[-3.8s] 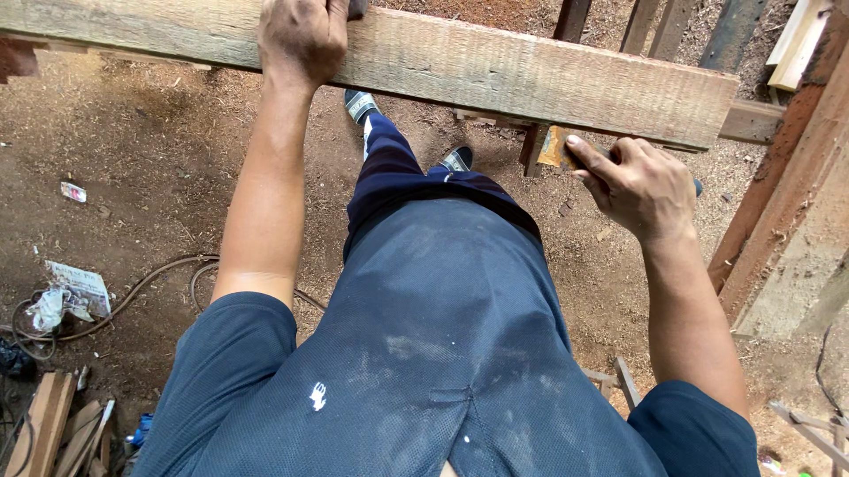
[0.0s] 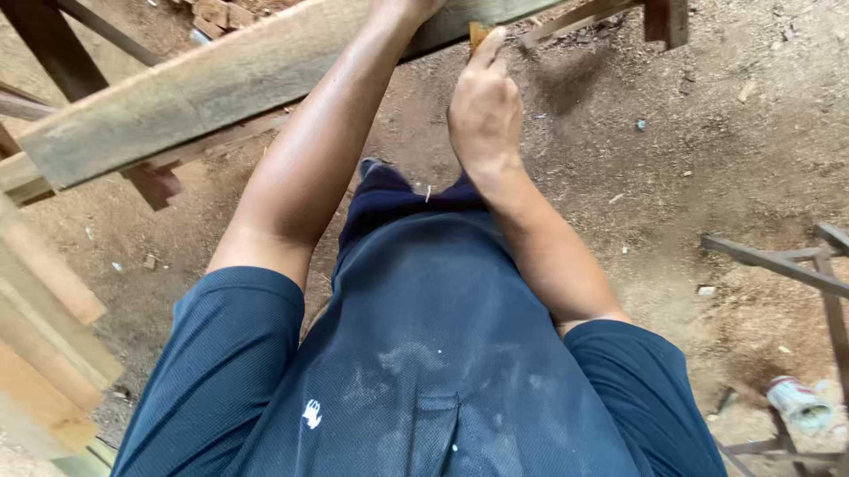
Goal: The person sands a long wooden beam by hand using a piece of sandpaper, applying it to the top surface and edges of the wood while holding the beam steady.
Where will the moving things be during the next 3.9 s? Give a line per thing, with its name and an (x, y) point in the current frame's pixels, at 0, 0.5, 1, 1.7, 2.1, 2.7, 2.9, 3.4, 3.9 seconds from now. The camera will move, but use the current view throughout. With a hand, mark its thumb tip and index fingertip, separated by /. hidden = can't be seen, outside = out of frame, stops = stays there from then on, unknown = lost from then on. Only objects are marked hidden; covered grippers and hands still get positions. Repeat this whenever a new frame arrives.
long pale wooden beam: hidden (478, 36) (486, 88) (538, 89) (547, 112) (654, 133) (630, 24) (595, 6) (582, 13)
scraper with black and orange handle: (479, 46) (602, 59) (502, 131) (502, 140) (505, 166) (554, 204) (576, 109) (682, 89) (730, 20)
folded brown sandpaper: hidden hidden (427, 4) (309, 151) (307, 151) (257, 166) (222, 28) outside outside
right hand: (485, 71)/(513, 26) (607, 68)/(598, 74) (540, 94)/(535, 84) (549, 102)/(524, 99) (535, 123)/(524, 120) (601, 145)/(579, 144) (634, 29)/(604, 47) (709, 44)/(739, 25) outside

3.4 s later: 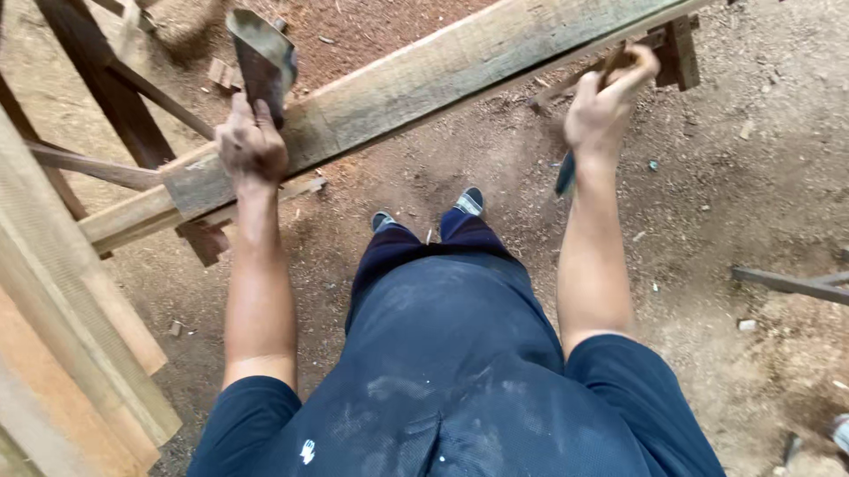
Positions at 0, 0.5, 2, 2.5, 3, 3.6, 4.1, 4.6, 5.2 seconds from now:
long pale wooden beam: (471, 56) (462, 62) hidden hidden (367, 107) (402, 115) (402, 115) (402, 115) (428, 74)
scraper with black and orange handle: (590, 113) (622, 53) (380, 146) (266, 199) (402, 194) (345, 55) (156, 262) (8, 382) (10, 298)
folded brown sandpaper: (263, 60) (267, 72) hidden hidden (315, 94) (371, 92) (323, 88) (336, 110) (340, 165)
right hand: (600, 73)/(622, 55) (621, 34)/(636, 12) (391, 145)/(403, 104) (271, 205)/(260, 173) (422, 154)/(418, 166) (388, 84)/(347, 93) (319, 90)/(305, 82) (336, 112)/(323, 90) (334, 195)/(312, 180)

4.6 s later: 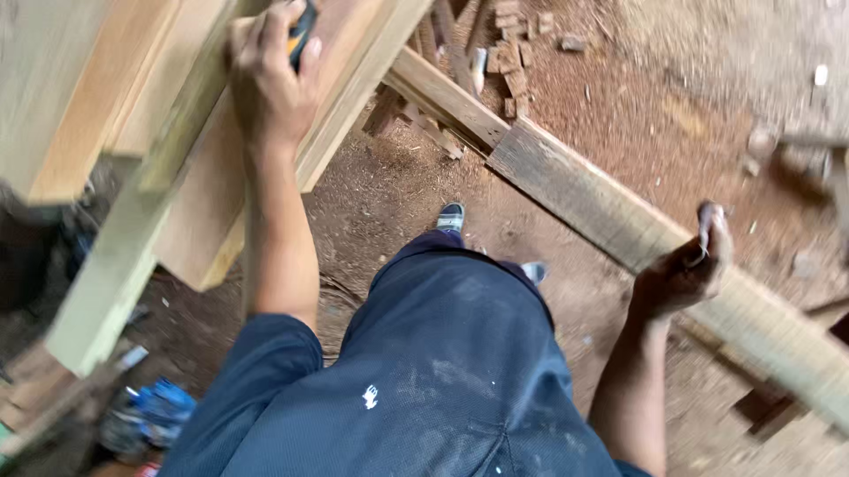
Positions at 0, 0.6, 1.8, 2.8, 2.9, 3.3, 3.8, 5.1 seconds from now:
long pale wooden beam: (736, 305) (802, 329) (779, 306) (773, 340) (772, 342) (767, 334) (771, 338) (761, 348)
scraper with black and orange handle: (300, 24) (464, 41) stops
folded brown sandpaper: (707, 236) (622, 239) (690, 317) (636, 289) (627, 284) (625, 278) (628, 281) (670, 326)
left hand: (312, 36)/outside (674, 184)/(665, 176) (682, 199)/(643, 181) (688, 233)/(664, 204) (691, 230)/(665, 205) (687, 230)/(663, 204) (691, 233)/(663, 209) (670, 235)/(644, 212)
right hand: (707, 239)/(725, 217) (582, 240)/(597, 218) (647, 268)/(673, 270) (648, 283)/(650, 280) (642, 278)/(640, 276) (646, 284)/(643, 276) (646, 282)/(642, 277) (682, 333)/(683, 326)

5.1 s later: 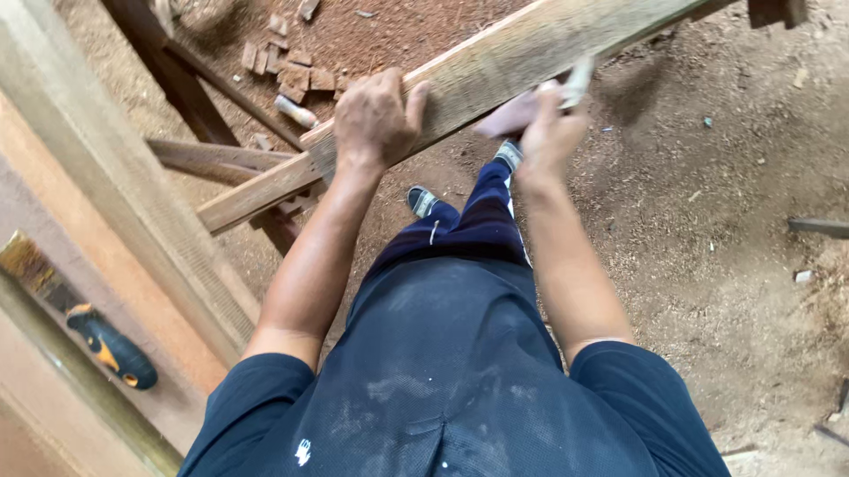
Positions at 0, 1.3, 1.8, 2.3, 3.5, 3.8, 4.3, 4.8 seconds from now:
long pale wooden beam: (584, 24) (641, 49) (620, 50) (643, 66) (656, 46) (642, 47) (633, 44) (647, 43)
folded brown sandpaper: (535, 103) (753, 54) (766, 48) (681, 140) (613, 125) (688, 83) (786, 31) (833, 17)
left hand: (424, 86)/(398, 99) (398, 173)/(367, 150) (350, 206)/(320, 172) (562, 169)/(556, 56) (624, 50)/(585, 39) (622, 53)/(577, 47) (614, 47)/(572, 40) (609, 56)/(576, 42)
right hand: (545, 94)/(540, 88) (789, 29)/(769, 29) (786, 31)/(777, 36) (688, 119)/(692, 121) (623, 107)/(622, 101) (703, 70)/(698, 73) (806, 6)/(791, 17) outside/(836, 0)

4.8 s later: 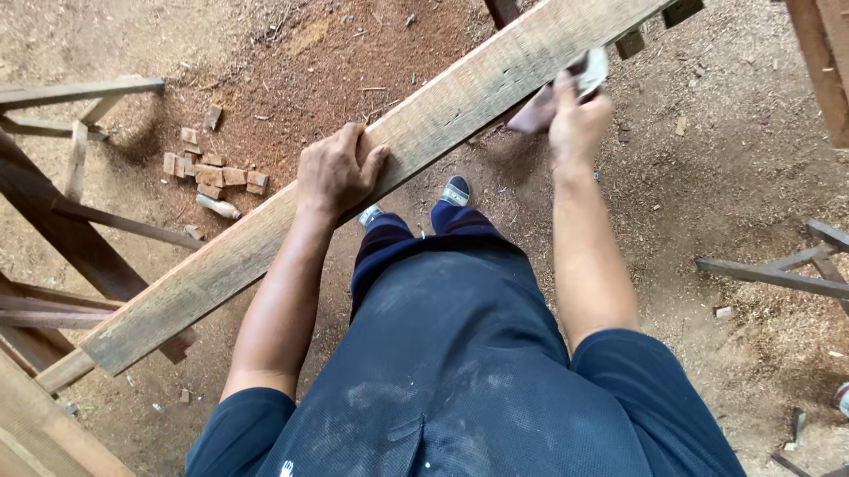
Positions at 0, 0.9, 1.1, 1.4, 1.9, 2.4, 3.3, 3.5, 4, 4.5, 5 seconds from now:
long pale wooden beam: (418, 133) (434, 115) (424, 117) (406, 134) (400, 133) (407, 125) (388, 166) (395, 172) (392, 191) (345, 303) (345, 303)
folded brown sandpaper: (557, 95) (734, 19) (685, 63) (619, 66) (564, 16) outside (461, 72) (434, 114) (445, 133) (311, 289) (273, 420)
left hand: (386, 147)/(360, 138) (417, 203)/(373, 113) (383, 183)/(369, 114) (375, 208)/(359, 123) (372, 177)/(355, 133) (393, 168)/(363, 137) (412, 184)/(365, 127) (395, 204)/(323, 156) (314, 239)/(315, 234) (314, 323)/(262, 268) (258, 430)/(271, 397)
right hand: (562, 75)/(557, 83) (742, 3)/outside (694, 58)/(735, 47) (600, 68)/(604, 27) (540, 14)/outside (536, 11)/outside (453, 77)/(448, 59) (424, 123)/(417, 103) (449, 162)/(434, 126) (325, 276)/(310, 260) outside/(95, 460)

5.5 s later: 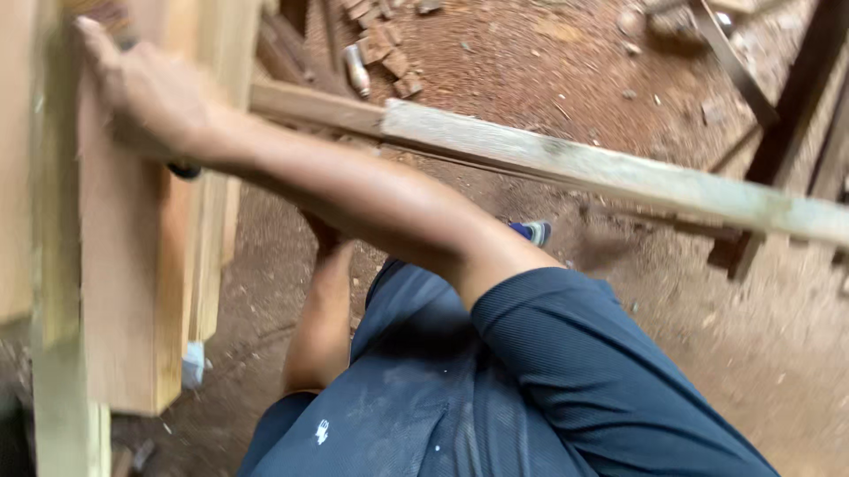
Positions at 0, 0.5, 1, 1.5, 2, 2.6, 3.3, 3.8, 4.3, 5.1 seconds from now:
long pale wooden beam: (663, 186) (663, 186) (700, 210) (692, 200) (809, 248) (794, 282) (842, 236) outside outside outside
scraper with black and orange handle: (133, 60) (620, 180) (565, 192) (535, 191) (772, 353) (778, 329) outside outside outside outside
folded brown sandpaper: (366, 171) (403, 103) (444, 87) (441, 84) (438, 104) (535, 198) (649, 164) (646, 163) (647, 168) (622, 169)
left hand: (336, 169)/(337, 168) (417, 92)/(396, 100) (464, 77)/(436, 90) (459, 78)/(436, 93) (462, 99)/(420, 104) (562, 196)/(541, 181) (668, 164)/(636, 161) (653, 153)/(631, 164) (664, 164)/(632, 169) (627, 157)/(611, 165)
right hand: (134, 87)/(104, 15) (598, 187)/(586, 176) (561, 203)/(547, 173) (522, 207)/(523, 169) (779, 326)/(841, 337) (773, 330)/(788, 312) (847, 300)/outside (842, 281)/outside (813, 277)/(837, 281) outside

